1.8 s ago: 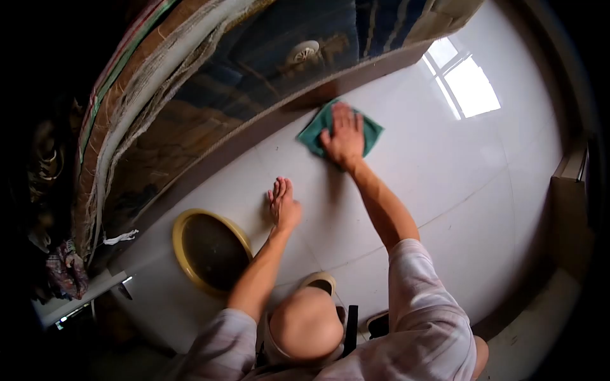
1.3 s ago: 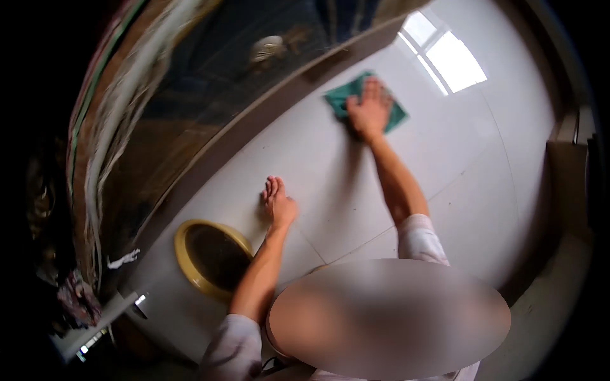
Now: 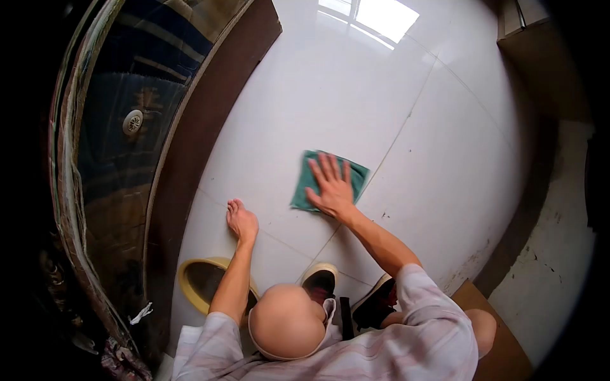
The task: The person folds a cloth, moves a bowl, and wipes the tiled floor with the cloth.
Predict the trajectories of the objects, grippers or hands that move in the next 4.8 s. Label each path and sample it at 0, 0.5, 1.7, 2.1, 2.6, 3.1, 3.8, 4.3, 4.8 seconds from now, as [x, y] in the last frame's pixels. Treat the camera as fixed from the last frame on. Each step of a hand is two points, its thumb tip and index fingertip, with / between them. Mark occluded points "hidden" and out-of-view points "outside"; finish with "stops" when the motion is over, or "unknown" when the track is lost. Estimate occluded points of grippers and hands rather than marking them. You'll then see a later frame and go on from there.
green cloth: [329, 184] [372, 164] [249, 162] [368, 146] [355, 103] [331, 82] [375, 102] [354, 204] [373, 195]
left hand: [243, 212]/[234, 201] [243, 209]/[235, 199] [245, 216]/[236, 200] [242, 213]/[234, 200] [244, 214]/[233, 201] [244, 214]/[233, 201] [242, 217]/[231, 203] [243, 213]/[231, 200] [253, 211]/[249, 210]
right hand: [308, 189]/[313, 160] [358, 160]/[373, 136] [234, 174]/[223, 149] [351, 139]/[368, 116] [337, 95]/[353, 75] [307, 77]/[322, 54] [357, 92]/[375, 73] [339, 204]/[355, 179] [357, 182]/[378, 166]

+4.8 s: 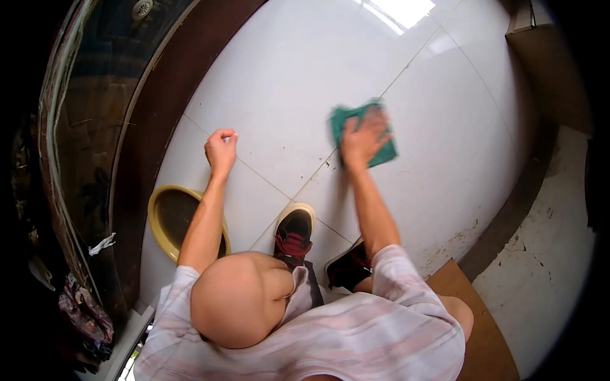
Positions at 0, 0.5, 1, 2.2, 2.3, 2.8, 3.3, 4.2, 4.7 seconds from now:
green cloth: [363, 134] [347, 103] [351, 74] [277, 47] [260, 85] [256, 54] [383, 121] [384, 123] [367, 135]
left hand: [235, 134]/[231, 134] [229, 127]/[234, 134] [221, 135]/[219, 132] [244, 137]/[222, 123] [245, 129]/[222, 116] [231, 151]/[213, 135] [264, 136]/[248, 120] [255, 141]/[244, 132] [295, 132]/[282, 118]
right hand: [348, 119]/[371, 105] [332, 90]/[353, 76] [330, 60]/[362, 50] [260, 52]/[266, 32] [245, 98]/[242, 73] [237, 59]/[244, 37] [372, 109]/[398, 102] [373, 109]/[394, 98] [350, 127]/[370, 111]

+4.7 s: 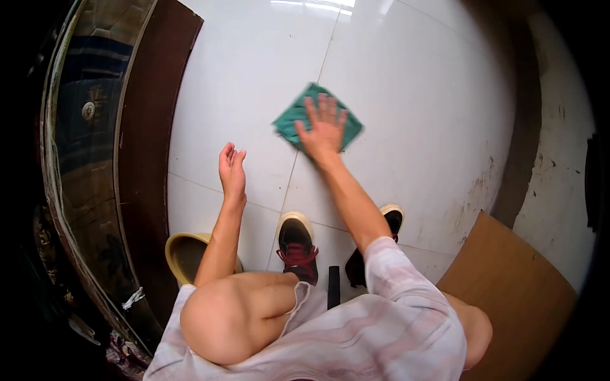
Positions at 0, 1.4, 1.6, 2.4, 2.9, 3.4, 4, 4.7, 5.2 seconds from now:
green cloth: [317, 122] [344, 115] [317, 129] [301, 112] [279, 116] [316, 132] [281, 136] [242, 101] [242, 63]
left hand: [241, 150]/[231, 143] [247, 153]/[237, 144] [246, 154]/[234, 145] [243, 151]/[232, 141] [249, 148]/[235, 134] [254, 142]/[240, 129] [227, 158]/[212, 149] [218, 169]/[202, 158] [235, 160]/[220, 146]
right hand: [298, 122]/[309, 98] [326, 120]/[328, 94] [296, 136]/[300, 111] [281, 120]/[280, 96] [256, 128]/[253, 104] [299, 147]/[293, 123] [270, 150]/[260, 129] [233, 111]/[223, 94] [222, 71]/[224, 50]

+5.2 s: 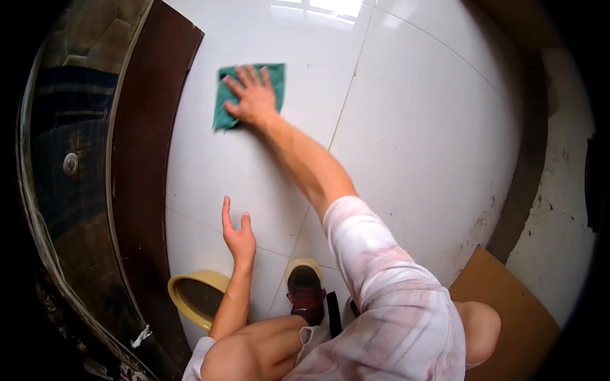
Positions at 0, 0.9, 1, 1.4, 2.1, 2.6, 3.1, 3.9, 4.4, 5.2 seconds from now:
green cloth: [250, 95] [352, 134] [366, 146] [396, 163] [366, 155] [319, 190] [375, 203] [389, 201] [394, 173] [411, 176]
left hand: [245, 214]/[227, 197] [260, 215]/[244, 196] [257, 212]/[241, 193] [272, 214]/[256, 195] [284, 216]/[268, 195] [296, 215]/[280, 194] [280, 210]/[262, 190] [289, 211]/[272, 190] [295, 205]/[279, 183] [297, 206]/[282, 186]
right hand: [227, 103]/[228, 77] [329, 128]/[349, 103] [346, 142]/[367, 119] [379, 148]/[405, 134] [347, 158]/[349, 131] [294, 197]/[293, 171] [357, 197]/[374, 175] [373, 195]/[394, 178] [382, 162]/[401, 147] [393, 163]/[416, 152]

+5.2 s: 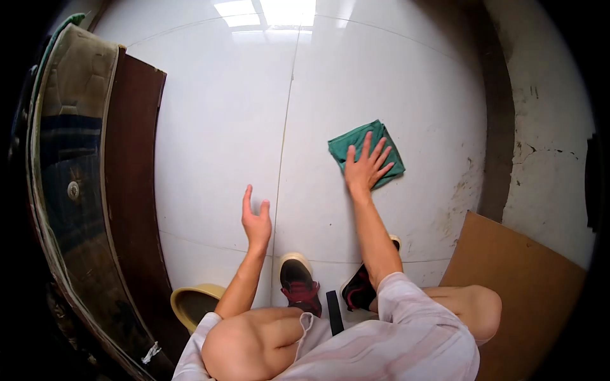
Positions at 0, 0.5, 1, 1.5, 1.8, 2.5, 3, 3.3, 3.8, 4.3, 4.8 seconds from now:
green cloth: [367, 155] [335, 104] [285, 90] [353, 132] [357, 82] [378, 73] [352, 53] [419, 114] [412, 79] [401, 75] [409, 125]
left hand: [263, 203]/[247, 188] [252, 205]/[239, 189] [256, 200]/[242, 185] [299, 170]/[291, 148] [321, 129]/[307, 108] [330, 129]/[315, 107] stops
right hand: [346, 148]/[367, 132] [317, 102]/[333, 82] [263, 96]/[269, 73] [331, 129]/[350, 111] [339, 78]/[358, 64] [361, 67]/[378, 58] [329, 50]/[343, 35] [399, 101]/[420, 97] [393, 74]/[412, 65] [380, 62]/[396, 56] [389, 121]/[403, 109]

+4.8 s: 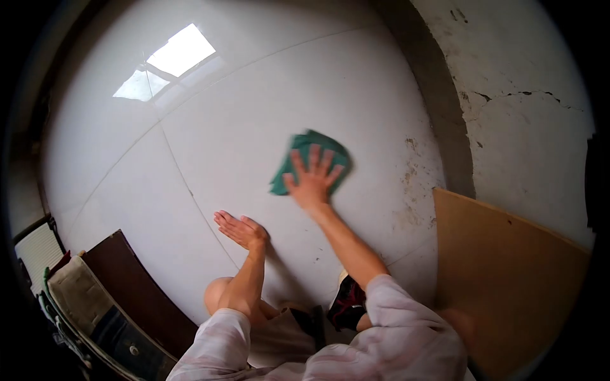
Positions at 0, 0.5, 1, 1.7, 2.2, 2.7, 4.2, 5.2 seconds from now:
green cloth: [311, 165] [383, 151] [372, 114] [399, 143] [389, 89] [364, 65] [383, 122] [405, 113]
left hand: [242, 216]/[220, 211] [243, 216]/[220, 211] [242, 217]/[221, 211] [331, 163]/[322, 142] stops
right hand: [287, 176]/[296, 151] [362, 146]/[384, 132] [350, 113]/[370, 97] [376, 141]/[399, 127] [375, 86]/[390, 75] [346, 66]/[355, 47] [362, 127]/[373, 104] [388, 114]/[405, 98]

